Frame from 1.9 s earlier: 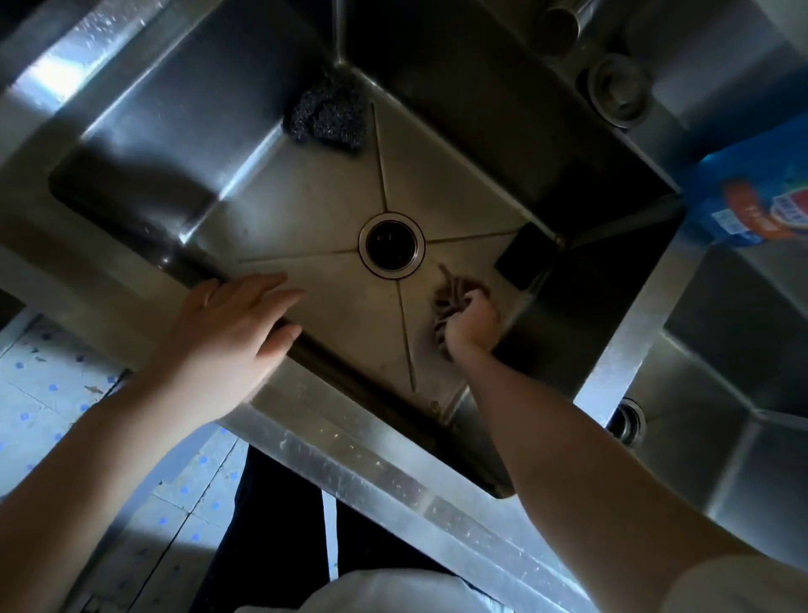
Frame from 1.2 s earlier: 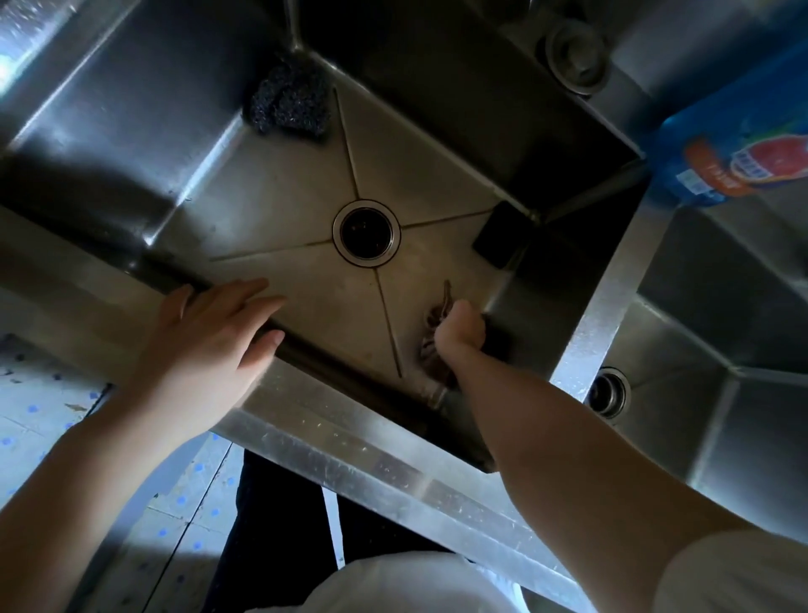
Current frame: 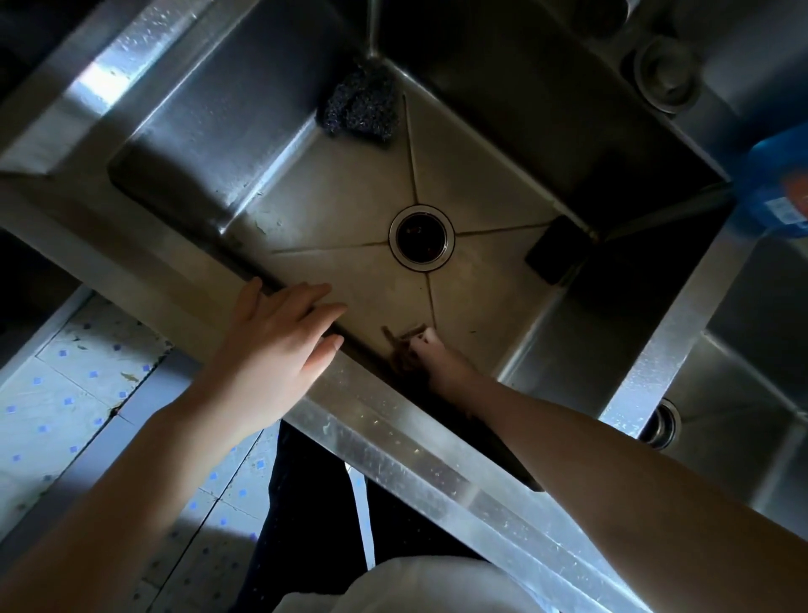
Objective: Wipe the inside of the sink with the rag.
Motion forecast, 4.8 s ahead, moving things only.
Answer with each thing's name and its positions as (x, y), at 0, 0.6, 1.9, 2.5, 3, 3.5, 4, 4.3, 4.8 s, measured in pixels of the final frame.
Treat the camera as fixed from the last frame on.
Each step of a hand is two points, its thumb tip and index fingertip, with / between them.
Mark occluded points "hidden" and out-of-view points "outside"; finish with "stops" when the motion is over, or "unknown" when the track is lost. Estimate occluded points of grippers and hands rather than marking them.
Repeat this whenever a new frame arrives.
brown rag: (407, 351) (390, 287) (409, 359) (490, 280) (415, 298) (508, 309) (444, 270) (470, 259) (445, 228)
left hand: (333, 339)/(327, 320) (314, 321)/(313, 298) (294, 292)/(296, 288) (324, 309)/(323, 303) (330, 308)/(326, 300) (328, 304)/(325, 301) (323, 305)/(321, 299) (316, 292)/(316, 290) (302, 235)/(304, 235)
right hand: (419, 367)/(406, 353) (423, 301)/(399, 286) (435, 374)/(415, 364) (496, 305)/(502, 282) (429, 314)/(424, 305) (517, 314)/(529, 307) (454, 275)/(447, 263) (481, 267)/(483, 248) (457, 234)/(450, 221)

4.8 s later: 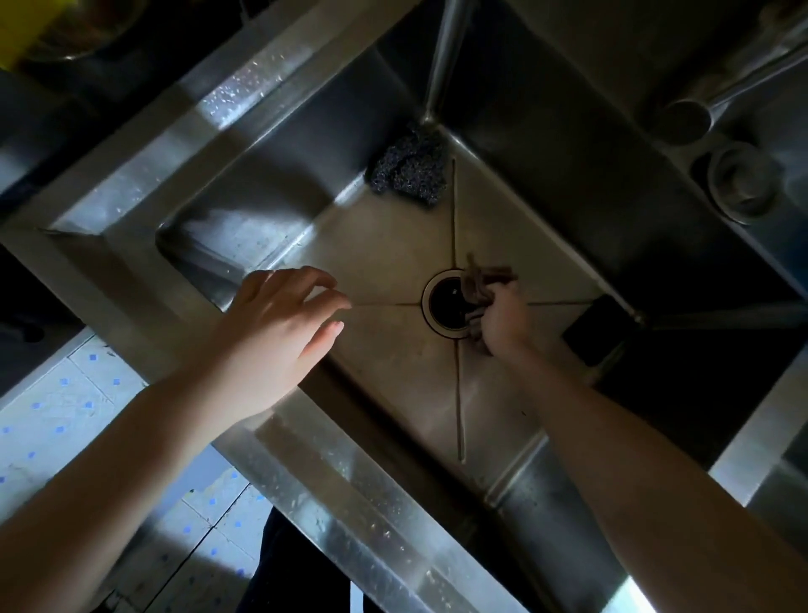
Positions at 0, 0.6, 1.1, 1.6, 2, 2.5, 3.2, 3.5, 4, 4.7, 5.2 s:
brown rag: (481, 296) (494, 230) (442, 281) (318, 235) (382, 343) (290, 267) (403, 376) (352, 345) (418, 393) (437, 406) (459, 382)
left hand: (337, 320)/(338, 313) (295, 206)/(299, 191) (279, 191)/(284, 173) (233, 200)/(249, 185) (196, 233)/(211, 210) (171, 255)/(185, 226) (215, 285)/(224, 265) (232, 317)/(242, 293) (274, 373)/(280, 348) (329, 402)/(330, 378) (334, 397)/(335, 372)
right hand: (493, 305)/(487, 289) (504, 235)/(505, 218) (463, 293)/(444, 280) (339, 249)/(323, 243) (393, 348)/(392, 352) (308, 278)/(294, 267) (438, 400)/(425, 396) (386, 354)/(359, 342) (432, 401)/(423, 406) (433, 408)/(432, 378) (483, 400)/(461, 369)

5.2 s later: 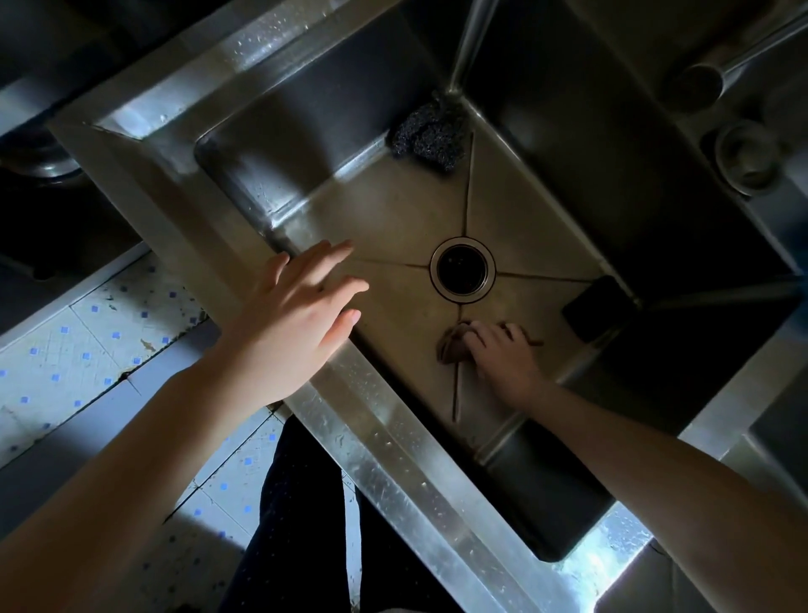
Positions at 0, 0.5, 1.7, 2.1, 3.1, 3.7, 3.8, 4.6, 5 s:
brown rag: (460, 344) (480, 327) (515, 336) (495, 329) (513, 279) (469, 240) (468, 248) (463, 338) (487, 329)
left hand: (349, 313)/(350, 296) (357, 324)/(356, 308) (349, 326)/(347, 313) (346, 324)/(345, 312) (307, 264)/(313, 263) (325, 230)/(330, 229) (329, 231)/(334, 230) (330, 285)/(349, 274) (344, 233)/(367, 213)
right hand: (481, 362)/(463, 332) (506, 319)/(498, 290) (494, 343)/(534, 341) (486, 338)/(514, 329) (511, 294)/(503, 280) (487, 266)/(480, 236) (485, 274)/(478, 245) (479, 354)/(468, 316) (504, 354)/(494, 295)

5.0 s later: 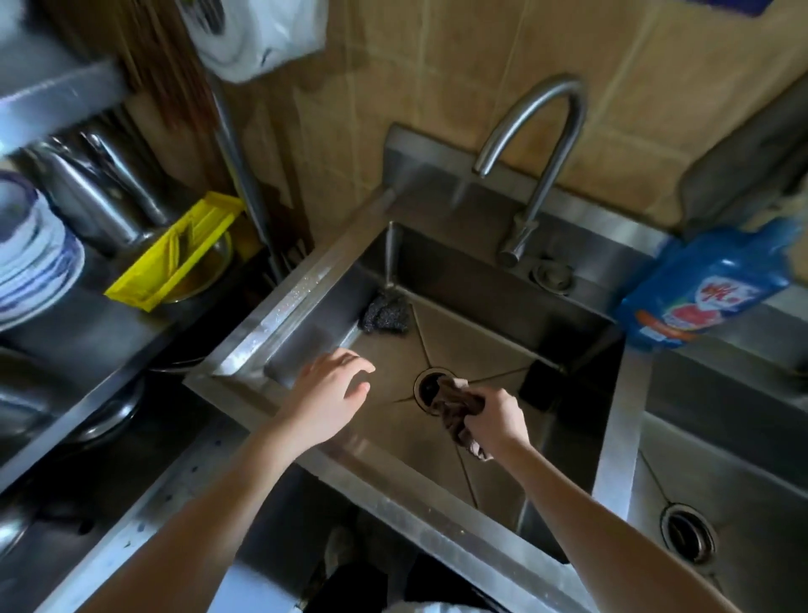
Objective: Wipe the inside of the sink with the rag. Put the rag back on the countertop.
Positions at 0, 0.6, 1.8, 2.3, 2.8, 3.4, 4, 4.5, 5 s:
brown rag: (460, 411) (467, 337) (388, 259) (220, 194) (6, 77) outside outside stops
left hand: (368, 379)/(374, 367) (333, 309)/(342, 297) (218, 242)/(224, 225) outside outside outside outside (60, 118)/(71, 100) (333, 134)/(343, 120)
right hand: (475, 421)/(455, 390) (480, 347)/(465, 311) (406, 256)/(379, 235) (224, 182)/(189, 166) outside outside outside (267, 141)/(255, 102) (525, 185)/(518, 157)

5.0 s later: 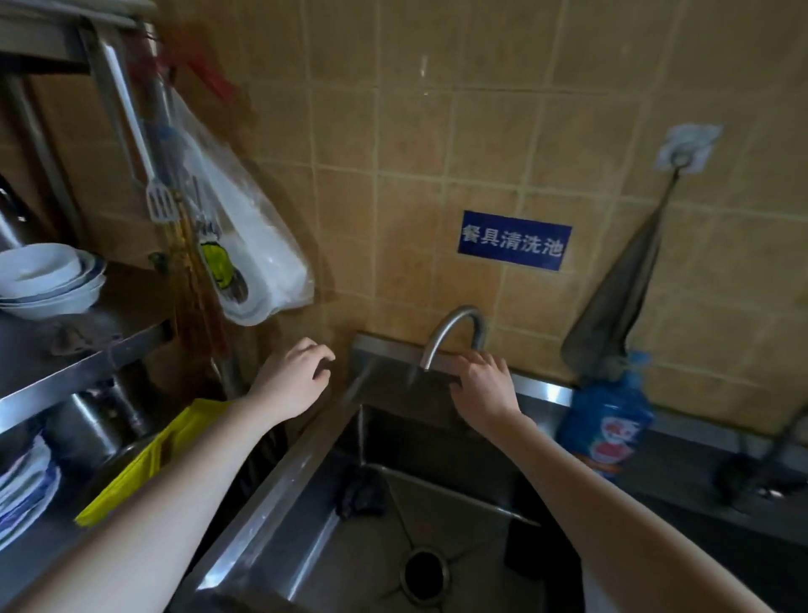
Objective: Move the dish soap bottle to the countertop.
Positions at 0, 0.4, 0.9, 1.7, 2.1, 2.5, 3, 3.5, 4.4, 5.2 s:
blue dish soap pump bottle: (605, 427) (605, 427) (605, 427) (605, 427) (602, 435) (600, 439) (591, 429) (538, 395) (180, 422) outside
left hand: (329, 364)/(334, 354) (431, 373)/(434, 363) (511, 381)/(517, 376) (577, 426)/(571, 388) (597, 440)/(594, 395) (595, 445)/(585, 398) (585, 437)/(579, 392) (523, 409)/(515, 359) (110, 491)/(91, 390) outside
right hand: (454, 379)/(446, 361) (549, 411)/(544, 382) (631, 453)/(630, 427) (613, 459)/(637, 435) (608, 454)/(625, 421) (607, 459)/(622, 422) (606, 457)/(612, 417) (553, 429)/(556, 386) (188, 486)/(193, 407) outside

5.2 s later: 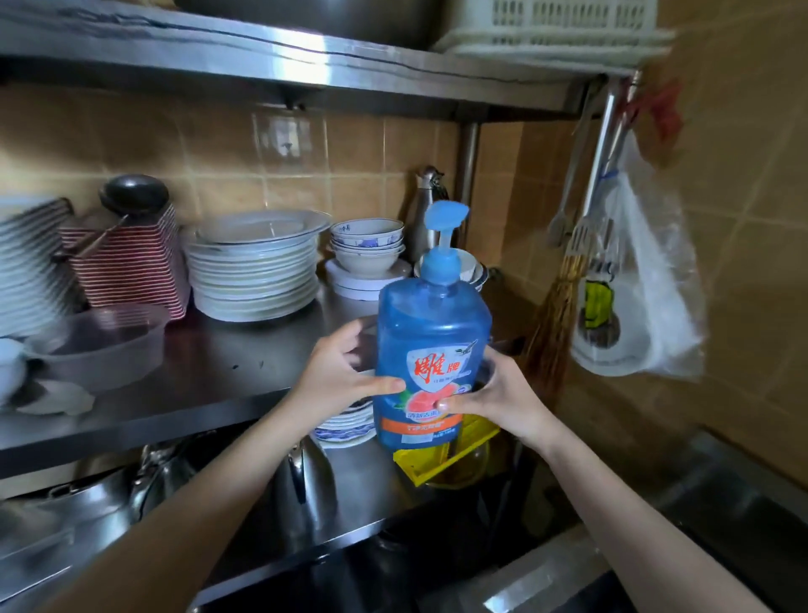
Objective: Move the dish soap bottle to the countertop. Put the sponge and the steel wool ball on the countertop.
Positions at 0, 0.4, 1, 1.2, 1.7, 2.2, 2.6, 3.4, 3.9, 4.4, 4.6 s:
blue dish soap pump bottle: (431, 360) (407, 302) (400, 282) (397, 281) (397, 278) (395, 281) (395, 281) (395, 281) (395, 281) hidden hidden
left hand: (404, 395)/(385, 331) (388, 322)/(375, 283) (388, 294)/(361, 267) (384, 292)/(361, 265) (390, 289)/(365, 260) (373, 326)/(358, 291) (375, 382)/(372, 349) (480, 448)/(480, 415) (602, 477)/(602, 446) (677, 542)/(676, 517) (691, 570)/(690, 547)
right hand: (437, 407)/(439, 352) (418, 338)/(415, 298) (409, 309)/(406, 280) (407, 304)/(403, 279) (405, 304)/(408, 275) (426, 329)/(433, 291) (471, 388)/(483, 343) (630, 499)/(641, 444) (772, 585)/(784, 527) outside outside

